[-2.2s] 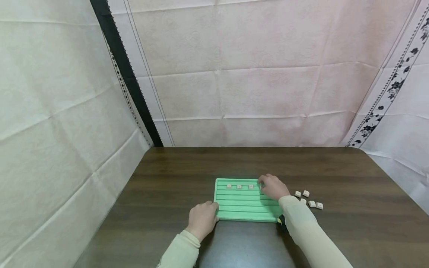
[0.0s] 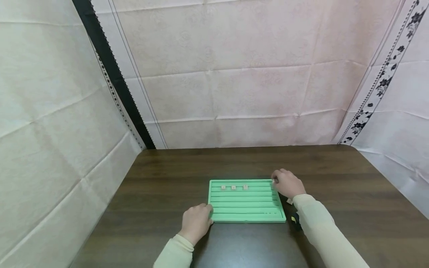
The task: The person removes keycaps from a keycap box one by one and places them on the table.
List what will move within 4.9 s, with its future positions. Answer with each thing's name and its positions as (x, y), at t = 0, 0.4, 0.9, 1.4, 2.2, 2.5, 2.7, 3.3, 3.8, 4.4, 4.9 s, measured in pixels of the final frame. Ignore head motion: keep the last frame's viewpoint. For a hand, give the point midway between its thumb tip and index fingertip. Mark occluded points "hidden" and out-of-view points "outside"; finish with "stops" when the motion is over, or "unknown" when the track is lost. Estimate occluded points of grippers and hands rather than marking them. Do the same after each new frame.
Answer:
small beige keycap: (274, 182) (292, 182) (309, 188) (309, 193) hidden hidden hidden (310, 193) stops
right hand: (271, 181) (289, 181) (306, 188) (308, 193) (297, 183) (284, 180) (275, 178) (253, 180) (244, 183) (241, 186) (242, 186)

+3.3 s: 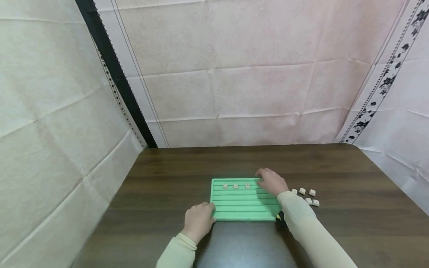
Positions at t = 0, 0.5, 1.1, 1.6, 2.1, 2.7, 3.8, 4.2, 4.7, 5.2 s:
small beige keycap: (247, 186) (247, 186) (246, 186) (247, 186) (252, 182) (273, 181) (319, 193) (321, 198) hidden hidden
right hand: (255, 179) (246, 182) (243, 185) (244, 185) (250, 181) (271, 180) (316, 193) (319, 199) (317, 195) (295, 184)

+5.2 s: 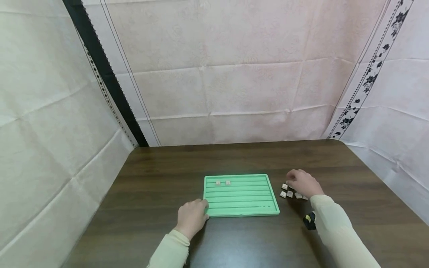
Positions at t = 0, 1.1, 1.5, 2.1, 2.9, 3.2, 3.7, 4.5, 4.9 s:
small beige keycap: (228, 183) (228, 183) (228, 182) (227, 182) (243, 178) (253, 177) (269, 179) (278, 186) (278, 186)
right hand: (286, 179) (235, 180) (226, 183) (225, 183) (239, 178) (249, 176) (267, 178) (277, 185) (276, 185)

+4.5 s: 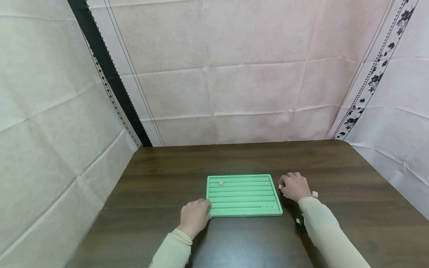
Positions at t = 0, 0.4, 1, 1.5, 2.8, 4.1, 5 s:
small beige keycap: (221, 183) (221, 183) (221, 183) (221, 183) (220, 183) (225, 179) (253, 177)
right hand: (280, 185) (279, 185) (267, 179) (244, 177) (217, 183) (222, 179) (251, 177)

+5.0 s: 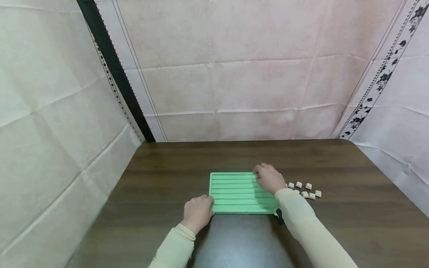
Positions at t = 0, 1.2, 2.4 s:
small beige keycap: (256, 175) (301, 196) (295, 189)
right hand: (254, 175) (299, 198) (293, 188)

